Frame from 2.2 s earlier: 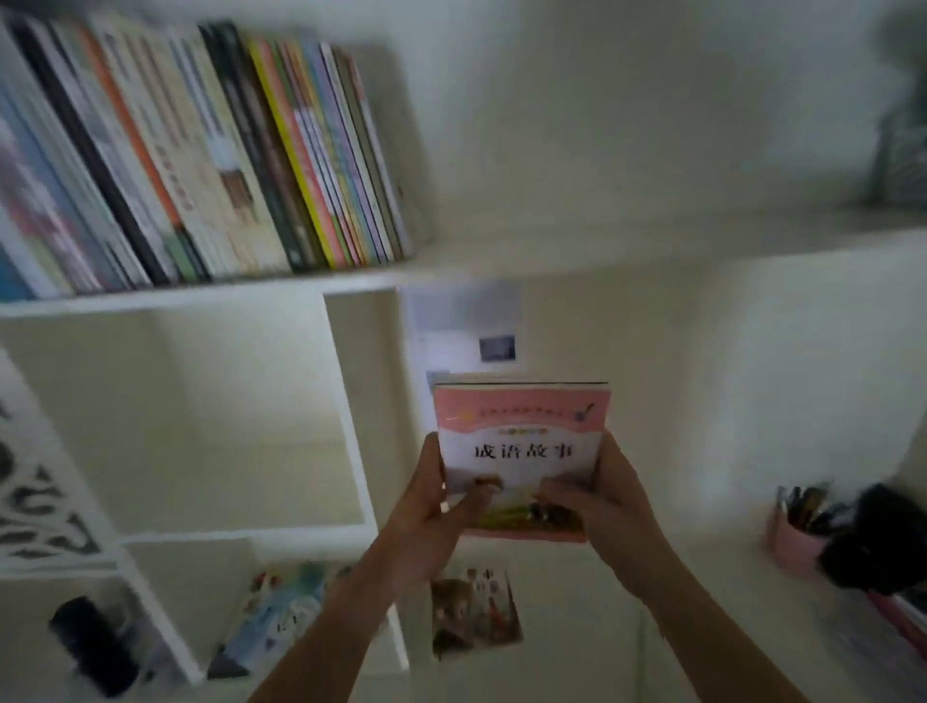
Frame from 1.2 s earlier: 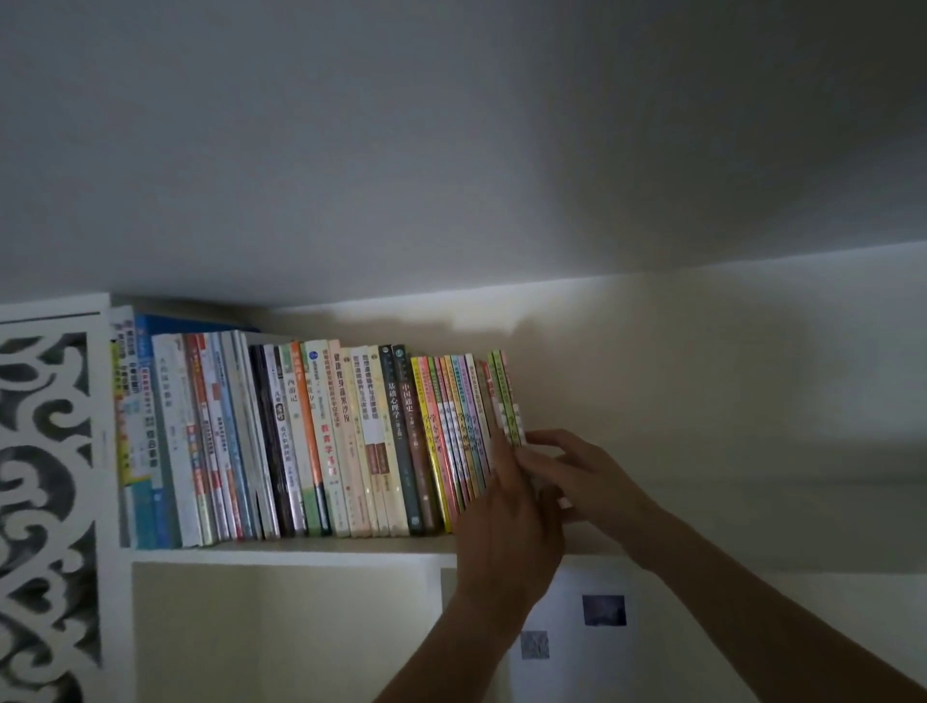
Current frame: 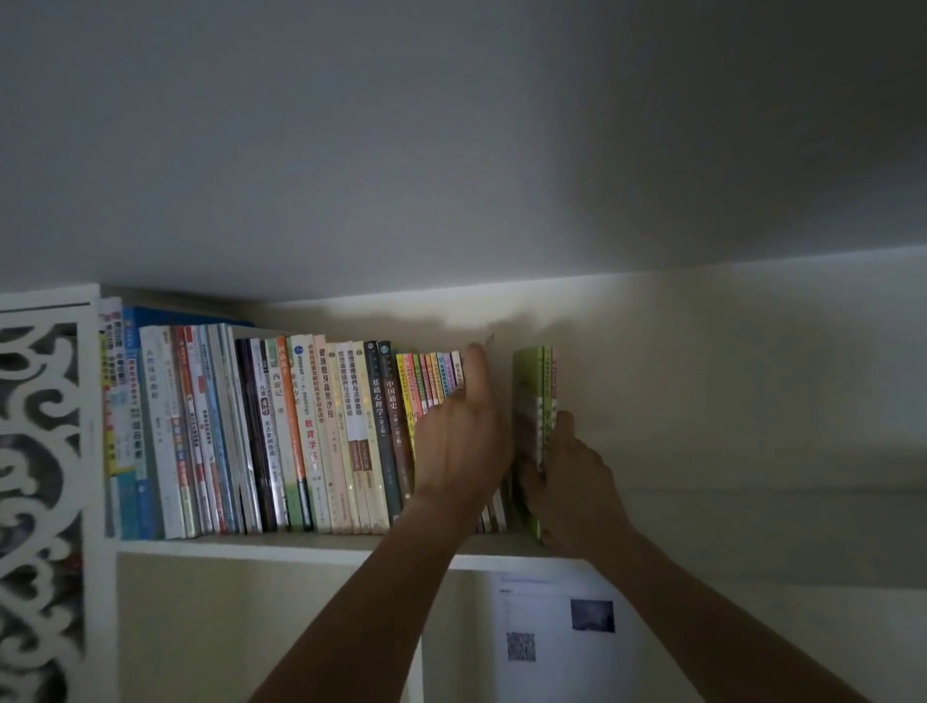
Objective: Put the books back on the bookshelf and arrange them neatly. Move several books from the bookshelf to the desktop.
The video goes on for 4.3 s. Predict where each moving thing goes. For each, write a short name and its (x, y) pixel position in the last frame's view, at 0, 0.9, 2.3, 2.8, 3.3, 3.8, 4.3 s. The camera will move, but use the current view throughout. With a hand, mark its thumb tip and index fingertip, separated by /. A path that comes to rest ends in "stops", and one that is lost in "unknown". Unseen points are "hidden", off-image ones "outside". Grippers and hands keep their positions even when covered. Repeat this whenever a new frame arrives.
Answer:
pink-covered storybooks with green spines: (537, 428) (476, 368) hidden hidden hidden hidden hidden
thin white book with red print: (490, 391) (538, 438) hidden hidden hidden hidden hidden
left hand: (494, 400)/(482, 353) (525, 376)/(508, 320) outside outside outside outside unknown
right hand: (520, 453)/(545, 423) (591, 444)/(586, 437) outside outside outside outside unknown

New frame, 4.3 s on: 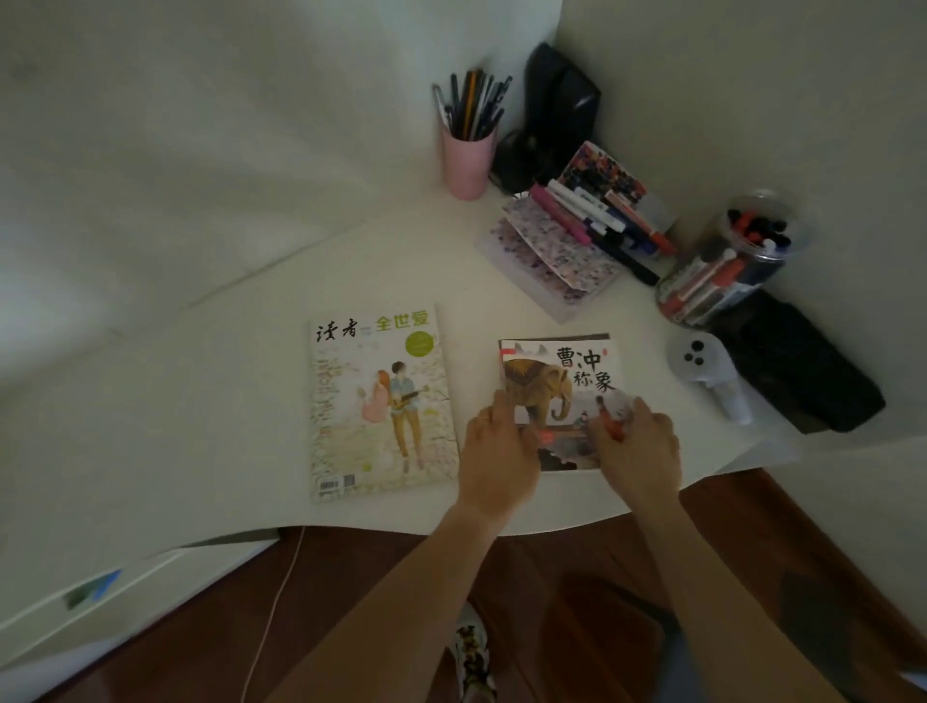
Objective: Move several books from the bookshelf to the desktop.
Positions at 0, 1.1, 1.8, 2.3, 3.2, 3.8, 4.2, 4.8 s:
magazine with couple on cover and lime spine: (382, 401) (165, 476) (142, 458) (131, 461) stops
stack of blue illustrated books: outside outside outside outside outside (75, 520) (292, 415) (336, 414)
gray picture book with tiger cover: hidden hidden outside outside outside (147, 489) (368, 392) hidden
left hand: (524, 424)/(517, 402) (44, 557)/outside outside outside outside (49, 573)/(34, 528) (269, 443)/(254, 412) (300, 454)/(269, 406)
right hand: (596, 420)/(630, 408) (210, 489)/(221, 469) (123, 475)/(163, 425) outside outside (138, 515)/(131, 494) (337, 415)/(336, 391) (358, 438)/(364, 396)

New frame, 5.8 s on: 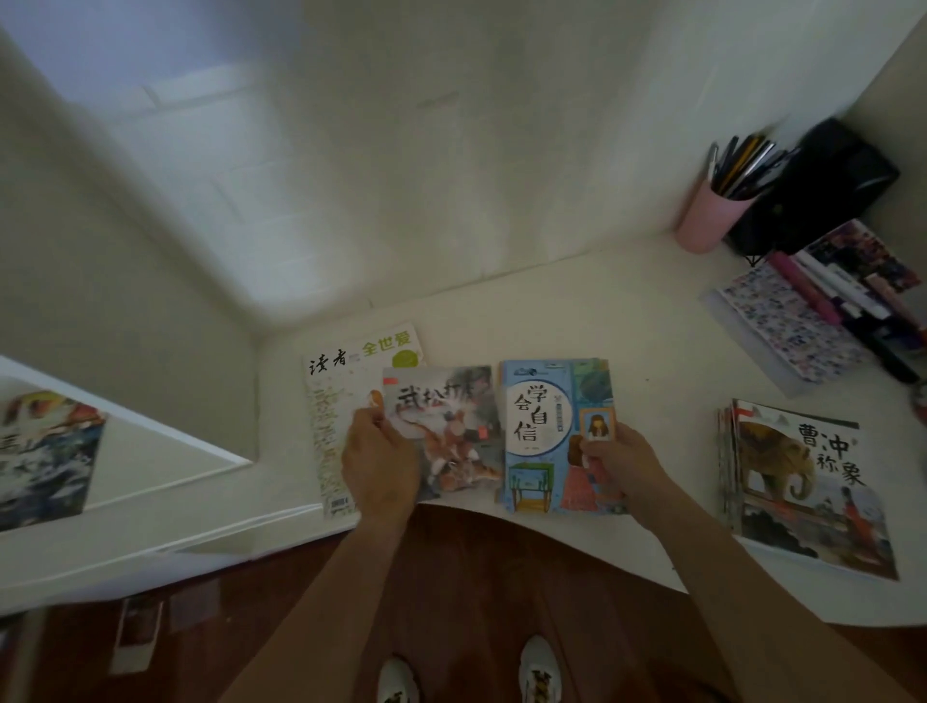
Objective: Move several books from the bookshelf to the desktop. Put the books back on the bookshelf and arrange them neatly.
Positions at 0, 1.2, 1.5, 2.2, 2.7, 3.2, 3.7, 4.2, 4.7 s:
stack of blue illustrated books: (559, 435) (572, 440) (574, 432) (605, 393) (569, 403) hidden hidden hidden hidden
gray picture book with tiger cover: (445, 431) (800, 484) (810, 488) (810, 488) (810, 488) hidden hidden hidden hidden
left hand: (377, 423)/(381, 417) (768, 459)/(757, 455) (576, 411)/(545, 389) (558, 424)/(549, 405) (528, 435)/(515, 403) outside unknown
right hand: (579, 442)/(575, 435) (834, 504)/(881, 492) (646, 429)/(652, 402) (610, 413)/(609, 379) (572, 433)/(573, 391) (287, 300)/(256, 219) unknown

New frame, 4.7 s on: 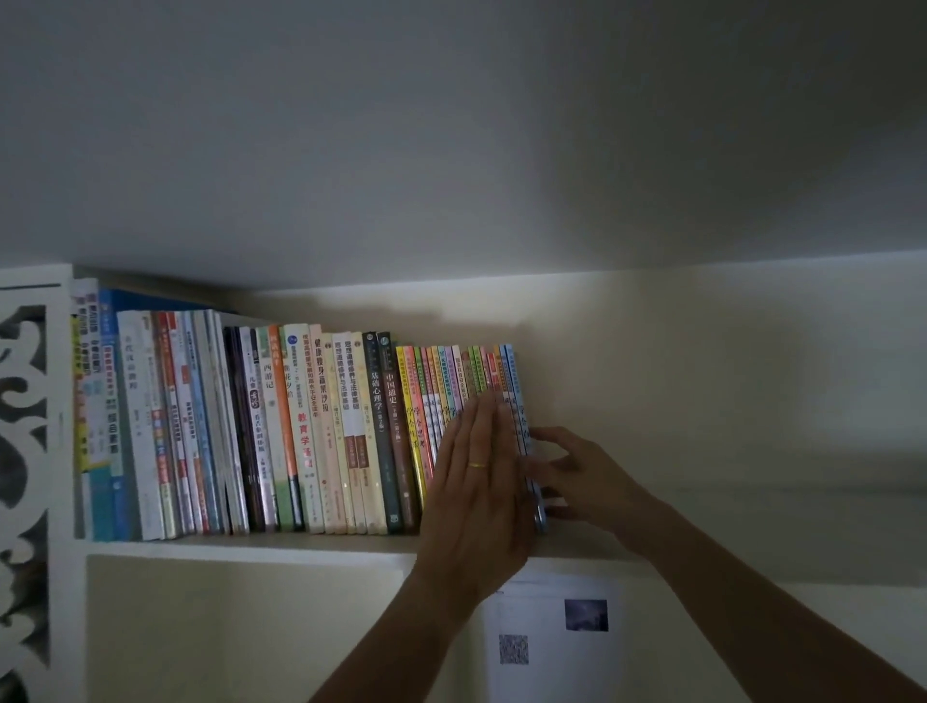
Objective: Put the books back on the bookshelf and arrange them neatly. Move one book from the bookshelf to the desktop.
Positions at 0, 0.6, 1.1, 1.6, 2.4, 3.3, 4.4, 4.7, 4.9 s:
thin white book with red print: (497, 377) (497, 377) (539, 394) (581, 411) (693, 394) (535, 451) hidden hidden hidden
stack of blue illustrated books: (520, 428) (539, 412) (558, 410) (561, 412) (525, 474) stops
left hand: (530, 490)/(500, 416) (521, 410)/(496, 364) (523, 391)/(499, 354) (531, 387)/(520, 350) (547, 327)/(531, 287) (517, 465)/(503, 401) outside outside outside
right hand: (513, 456)/(518, 427) (536, 461)/(535, 450) (542, 460)/(544, 449) (540, 455)/(539, 448) (665, 434)/(662, 423) (529, 490)/(535, 448) outside outside outside

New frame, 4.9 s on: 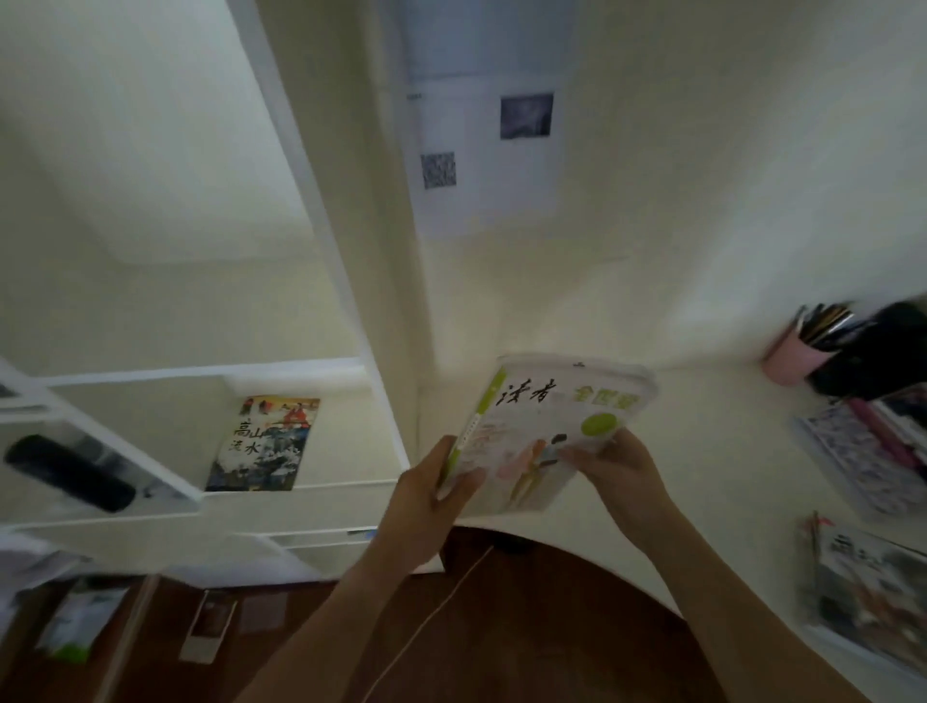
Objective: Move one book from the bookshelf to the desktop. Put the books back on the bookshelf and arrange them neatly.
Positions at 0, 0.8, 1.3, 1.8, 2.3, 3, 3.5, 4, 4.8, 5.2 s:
magazine with couple on cover and lime spine: (543, 435) (559, 463) (439, 317) hidden hidden hidden hidden hidden hidden hidden
left hand: (480, 470)/(477, 452) (512, 478)/(514, 459) (398, 385)/(393, 377) unknown
right hand: (565, 460)/(565, 425) (579, 476)/(578, 454) (510, 337)/(497, 297) unknown

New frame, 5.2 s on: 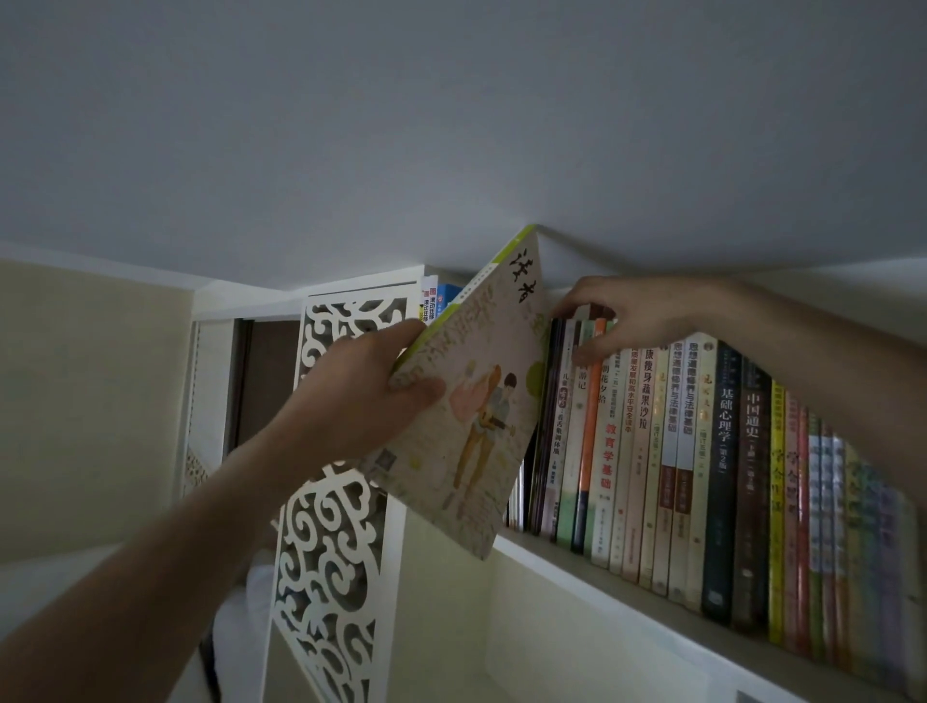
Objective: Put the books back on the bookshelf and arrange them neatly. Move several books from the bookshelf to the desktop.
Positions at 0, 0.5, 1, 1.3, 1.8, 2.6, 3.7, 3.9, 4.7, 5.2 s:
magazine with couple on cover and lime spine: (471, 399) (502, 388) (518, 378) (509, 390) (482, 361) (482, 361) (482, 361) (482, 361) hidden hidden
left hand: (436, 371)/(439, 357) (463, 380)/(461, 371) (520, 419)/(501, 406) (525, 438)/(512, 444) (564, 461)/(516, 386) (516, 475)/(513, 413) (644, 532)/(660, 450) (668, 538)/(683, 454) outside outside
right hand: (573, 359)/(550, 323) (570, 364)/(546, 309) (571, 361)/(556, 323) (486, 345)/(515, 247) (506, 376)/(529, 309) (587, 371)/(642, 300) (714, 532)/outside (707, 531)/outside outside outside

